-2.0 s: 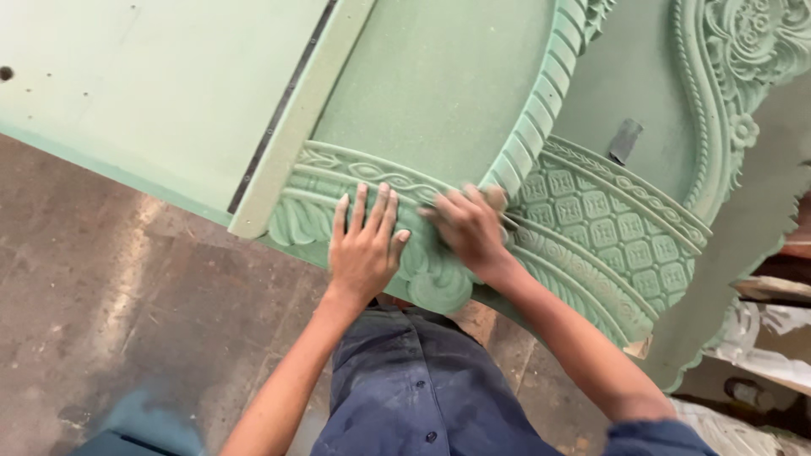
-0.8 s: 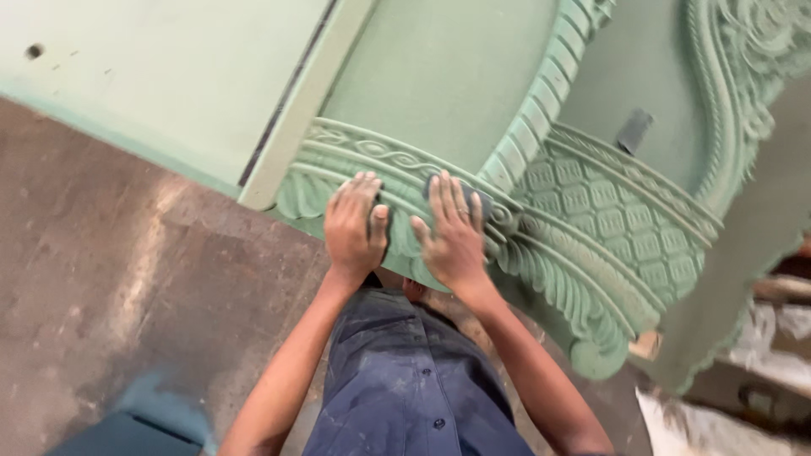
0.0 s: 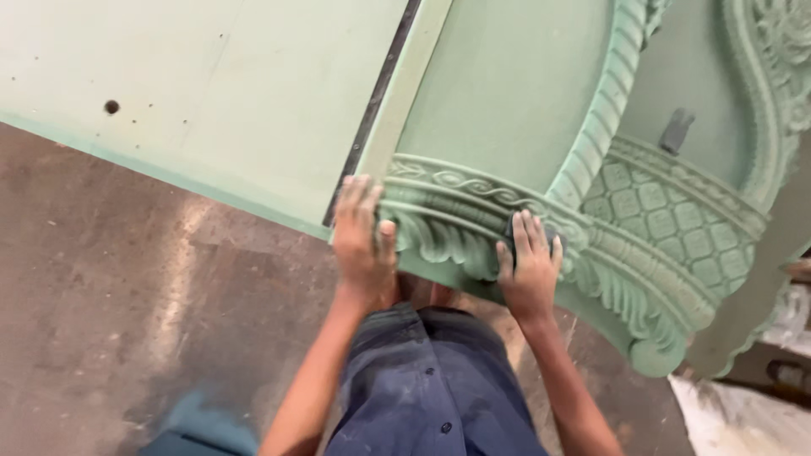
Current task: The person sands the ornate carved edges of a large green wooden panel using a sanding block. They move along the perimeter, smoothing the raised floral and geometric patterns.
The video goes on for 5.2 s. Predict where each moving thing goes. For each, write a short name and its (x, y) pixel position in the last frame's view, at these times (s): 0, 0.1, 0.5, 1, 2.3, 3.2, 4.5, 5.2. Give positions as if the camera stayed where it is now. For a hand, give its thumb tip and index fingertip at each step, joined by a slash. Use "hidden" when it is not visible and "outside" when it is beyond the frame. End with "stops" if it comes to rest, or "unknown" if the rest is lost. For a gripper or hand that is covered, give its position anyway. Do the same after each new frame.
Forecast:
small dark gray piece of sandpaper: (523, 229) (504, 219) (415, 188) (435, 161) (411, 182) (452, 194) (381, 179) (449, 202)
left hand: (388, 217)/(381, 191) (386, 219)/(387, 189) (373, 225)/(379, 185) (377, 218)/(377, 181) (382, 217)/(374, 190) (447, 214)/(448, 204) (367, 201)/(361, 184) (436, 219)/(434, 185)
right hand: (499, 240)/(513, 208) (466, 231)/(470, 202) (402, 200)/(396, 180) (441, 170)/(434, 161) (417, 177)/(420, 180) (458, 187)/(445, 184) (401, 189)/(402, 184) (479, 212)/(478, 210)

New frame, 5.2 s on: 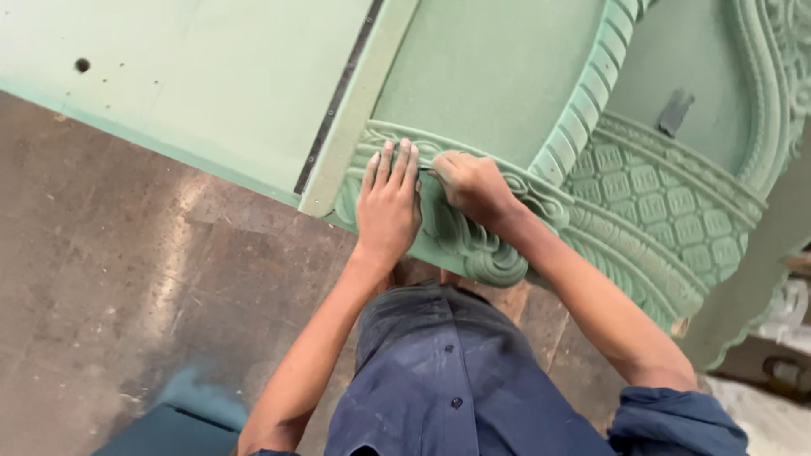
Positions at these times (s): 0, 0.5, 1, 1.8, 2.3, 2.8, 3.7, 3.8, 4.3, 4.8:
small dark gray piece of sandpaper: (431, 170) (478, 168) (471, 173) (550, 221) (537, 214) (576, 235) (429, 170) (441, 171) (409, 161) (418, 130)
left hand: (414, 186)/(414, 150) (409, 184)/(412, 148) (407, 181)/(412, 145) (431, 191)/(431, 161) (475, 215)/(479, 184) (476, 214)/(482, 183) (416, 217)/(409, 185) (403, 215)/(397, 180) (382, 208)/(370, 171) (378, 195)/(374, 152)
right hand: (462, 183)/(460, 180) (487, 179)/(484, 171) (470, 171)/(471, 171) (546, 221)/(543, 211) (557, 234)/(550, 223) (572, 243)/(574, 236) (390, 226)/(401, 171) (403, 225)/(409, 175) (375, 206)/(380, 153) (384, 171)/(399, 127)

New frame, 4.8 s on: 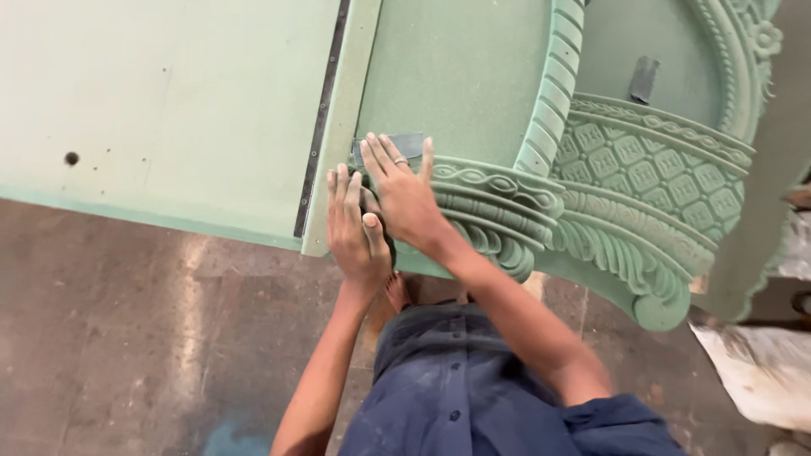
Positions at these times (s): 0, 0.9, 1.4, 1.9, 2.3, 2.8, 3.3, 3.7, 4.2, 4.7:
small dark gray piece of sandpaper: (393, 148) (428, 174) (510, 211) (539, 202) (467, 170) (455, 188) (395, 207) (359, 182) (348, 174) (349, 177)
left hand: (369, 216)/(356, 179) (374, 210)/(355, 191) (387, 218)/(355, 189) (430, 215)/(399, 175) (422, 202)/(403, 170) (386, 197)/(382, 169) (288, 210)/(278, 196) (285, 216)/(274, 202) (289, 213)/(269, 201) (287, 215)/(267, 202)
right hand: (371, 193)/(376, 150) (404, 221)/(394, 175) (466, 248)/(486, 195) (493, 210)/(533, 176) (431, 215)/(456, 167) (416, 223)/(434, 179) (416, 214)/(394, 201) (388, 188)/(358, 176) (366, 178)/(336, 170) (360, 176)/(337, 172)

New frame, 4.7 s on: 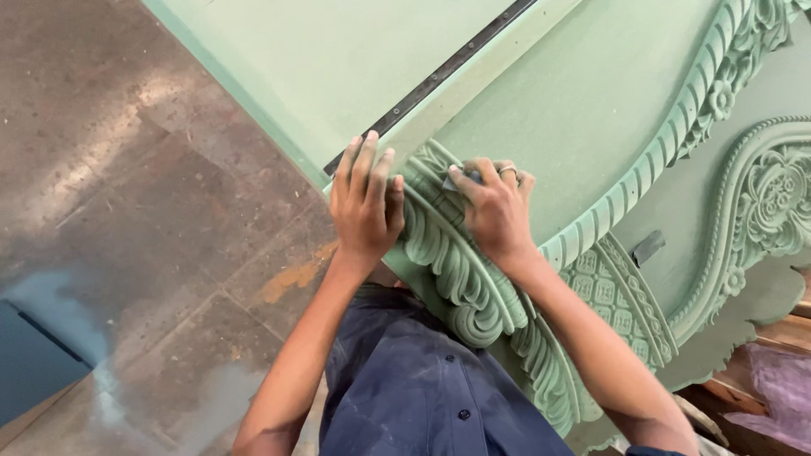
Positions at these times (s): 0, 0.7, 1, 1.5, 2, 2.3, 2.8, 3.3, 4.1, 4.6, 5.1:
small dark gray piece of sandpaper: (461, 180) (459, 175) (481, 217) (477, 206) (506, 230) (511, 244) (496, 219) (528, 264) (545, 285) (545, 294) (564, 336)
left hand: (396, 175)/(390, 150) (397, 177)/(389, 149) (397, 176)/(390, 151) (396, 176)/(390, 154) (403, 176)/(397, 155) (411, 181)/(407, 162) (418, 185)/(414, 165) (470, 227)/(485, 204) (464, 189)/(478, 165) (457, 216)/(485, 191) (461, 219)/(488, 190)
right hand: (470, 187)/(455, 167) (482, 185)/(461, 169) (490, 230)/(474, 206) (485, 234)/(472, 197) (490, 247)/(498, 202) (495, 247)/(505, 214) (493, 244)/(504, 218) (505, 263)/(522, 239) (533, 292)/(549, 266) (530, 313)/(551, 283) (555, 345)/(568, 329)

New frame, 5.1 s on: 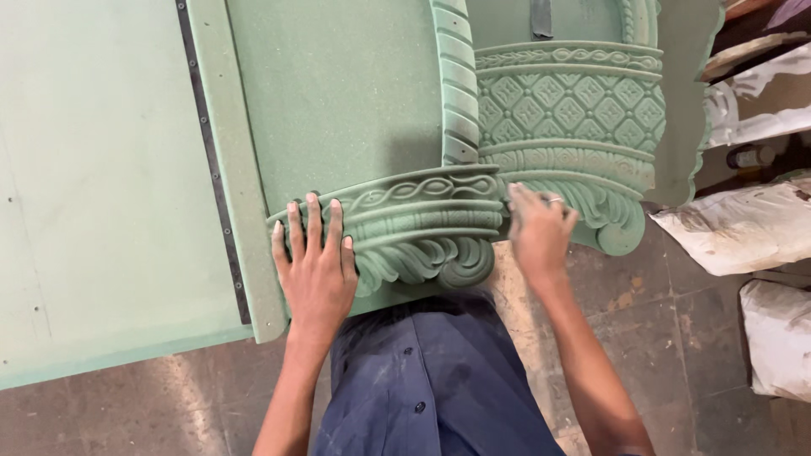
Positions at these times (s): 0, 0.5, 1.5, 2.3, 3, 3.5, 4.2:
small dark gray piece of sandpaper: (511, 194) (507, 205) (499, 196) (448, 203) (447, 198) (456, 192) (444, 191)
left hand: (346, 240)/(333, 202) (351, 238)/(338, 202) (351, 250)/(339, 220) (349, 250)/(324, 232) stops
right hand: (513, 207)/(507, 186) (521, 214)/(503, 192) (492, 206)/(505, 190) (446, 210)/(457, 199) (446, 205)/(459, 199) (463, 191)/(452, 185) (451, 199)/(453, 194)

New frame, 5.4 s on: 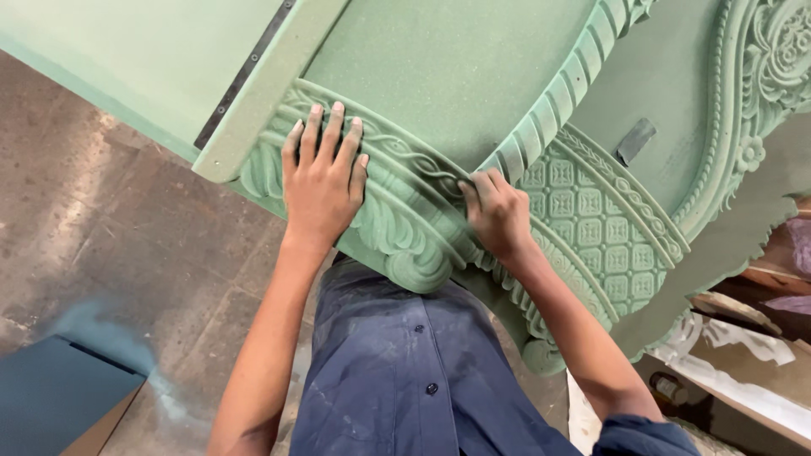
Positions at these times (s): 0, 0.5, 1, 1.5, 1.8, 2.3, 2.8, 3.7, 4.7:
small dark gray piece of sandpaper: (466, 182) (450, 165) (442, 163) (479, 215) (487, 239) (466, 192) (455, 185) (428, 173) (381, 157)
left hand: (363, 154)/(356, 120) (363, 153)/(357, 121) (364, 153)/(358, 120) (453, 218)/(444, 187) (479, 227)/(477, 218) (407, 220)/(407, 204) (408, 219)/(403, 206) (412, 224)/(402, 204) (428, 249)/(422, 235)
right hand: (463, 182)/(470, 182) (459, 183)/(459, 178) (460, 182)/(454, 173) (477, 221)/(476, 210) (480, 262)/(498, 231) (466, 189)/(469, 182) (447, 185)/(454, 185) (413, 163)/(418, 166) (371, 150)/(372, 149)

